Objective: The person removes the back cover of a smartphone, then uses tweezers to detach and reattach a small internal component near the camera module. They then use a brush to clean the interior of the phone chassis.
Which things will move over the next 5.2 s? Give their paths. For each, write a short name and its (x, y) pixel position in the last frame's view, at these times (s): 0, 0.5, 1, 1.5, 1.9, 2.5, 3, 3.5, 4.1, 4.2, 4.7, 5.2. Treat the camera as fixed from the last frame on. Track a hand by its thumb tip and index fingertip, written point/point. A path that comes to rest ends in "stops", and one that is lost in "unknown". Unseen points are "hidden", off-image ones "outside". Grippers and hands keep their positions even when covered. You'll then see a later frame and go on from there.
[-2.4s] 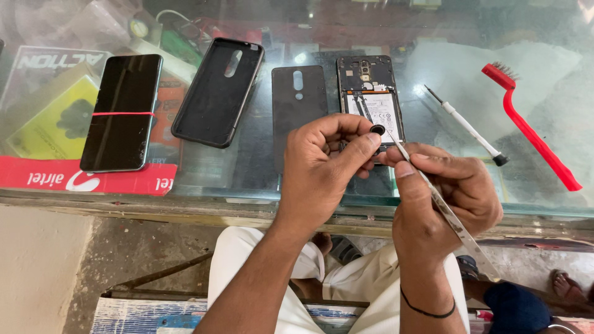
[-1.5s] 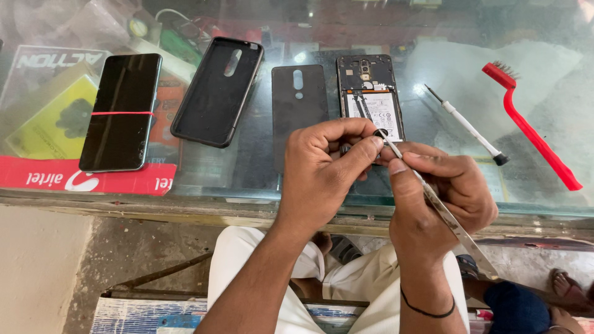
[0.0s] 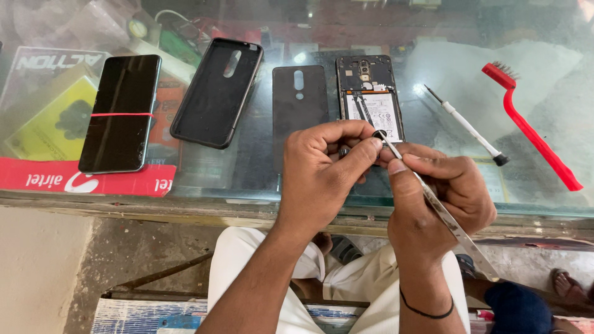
right hand: (399, 160)/(413, 169) (398, 157)/(408, 169) (403, 156)/(412, 170) (399, 155)/(410, 170) (399, 155)/(410, 169) (397, 158)/(407, 172) (401, 155)/(412, 171) (396, 158)/(406, 172) (396, 157)/(408, 174) (394, 157)/(407, 172) (395, 159)/(404, 171) (412, 157)/(427, 163)

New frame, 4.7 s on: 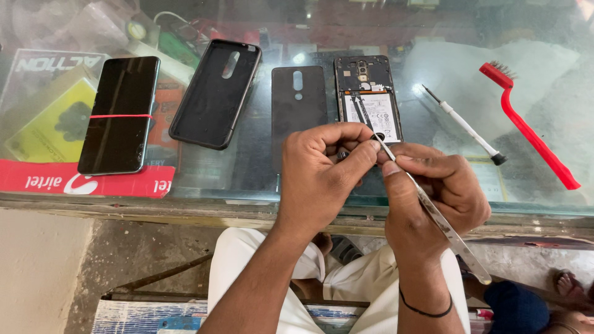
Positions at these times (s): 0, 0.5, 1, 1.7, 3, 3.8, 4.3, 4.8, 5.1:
metal tweezers: (432, 208) (445, 208) (458, 192) (478, 193) (476, 192) (475, 205) (470, 201) (476, 199) (475, 198)
small round sensor with black flex cable: (379, 137) (379, 138) (377, 136) (409, 134) (400, 142) (393, 141) (389, 131) stops
left hand: (374, 143)/(377, 141) (373, 142)/(376, 143) (374, 139)/(380, 137) (386, 147)/(388, 140) (385, 147)/(382, 142) (376, 137)/(377, 128) (360, 124)/(375, 121) (360, 125)/(371, 117) (361, 128)/(372, 125)
right hand: (394, 158)/(403, 171) (411, 157)/(425, 163) (419, 139)/(419, 128) (426, 137)/(443, 134) (435, 134)/(447, 134) (418, 155)/(440, 150) (403, 144)/(437, 141) (411, 136)/(442, 136) (410, 138)/(440, 136)

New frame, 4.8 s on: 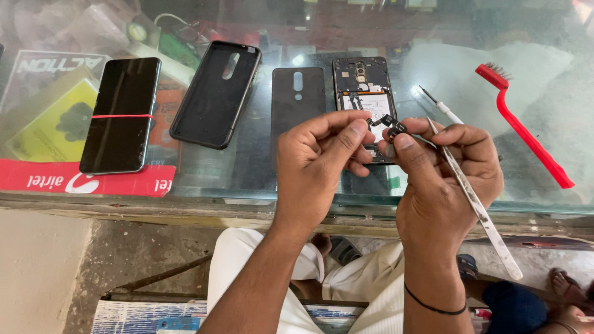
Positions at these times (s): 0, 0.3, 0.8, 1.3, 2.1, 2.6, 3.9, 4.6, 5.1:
metal tweezers: (472, 198) (472, 198) (468, 199) (461, 201) (461, 202) (468, 202) (470, 208) (472, 208) (469, 212)
small round sensor with black flex cable: (391, 125) (387, 128) (383, 131) (378, 138) (370, 128) (373, 125) (381, 120) (382, 121) (376, 129)
left hand: (359, 125)/(369, 117) (360, 129)/(370, 125) (375, 141)/(374, 127) (366, 133)/(375, 134) (371, 128)/(370, 130) (372, 133)/(372, 132) (367, 134)/(379, 132) (370, 142)/(376, 136) (377, 143)/(376, 140)
right hand: (409, 137)/(439, 136) (408, 138)/(437, 136) (399, 141)/(430, 139) (388, 143)/(411, 144) (378, 151)/(406, 145) (397, 138)/(411, 145) (396, 141)/(418, 150) (396, 141)/(418, 150) (390, 149)/(418, 156)

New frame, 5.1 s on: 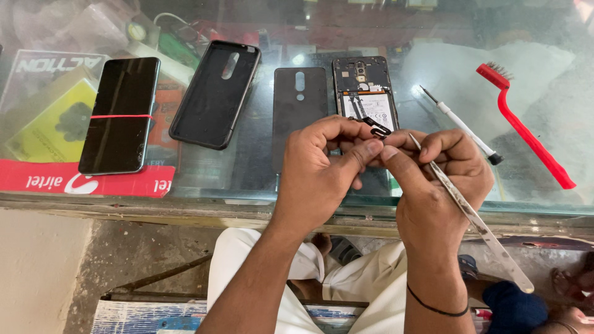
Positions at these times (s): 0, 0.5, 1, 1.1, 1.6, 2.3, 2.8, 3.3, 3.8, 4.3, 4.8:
metal tweezers: (470, 212) (473, 214) (468, 213) (468, 213) (469, 214) (493, 222) (540, 186) (474, 135) (413, 138) stops
small round sensor with black flex cable: (377, 129) (383, 132) (380, 132) (380, 130) (382, 127) (390, 160) (377, 156) (287, 142) (294, 174) (298, 165) (298, 160)
left hand: (377, 143)/(377, 140) (382, 144)/(373, 136) (377, 145)/(376, 137) (377, 145)/(375, 136) (378, 148)/(377, 133) (378, 153)/(384, 137) (376, 147)/(374, 126) (275, 137)/(272, 117) (306, 164)/(306, 155) (297, 159)/(295, 144) (297, 152)/(295, 141)
right hand: (390, 149)/(419, 156) (391, 148)/(423, 161) (391, 148)/(425, 151) (392, 147)/(423, 153) (389, 151)/(424, 160) (455, 164)/(436, 133) (517, 168)/(493, 157) (458, 191)/(472, 174) (444, 158)/(458, 149) (468, 166)/(495, 146) (476, 150)/(502, 142)

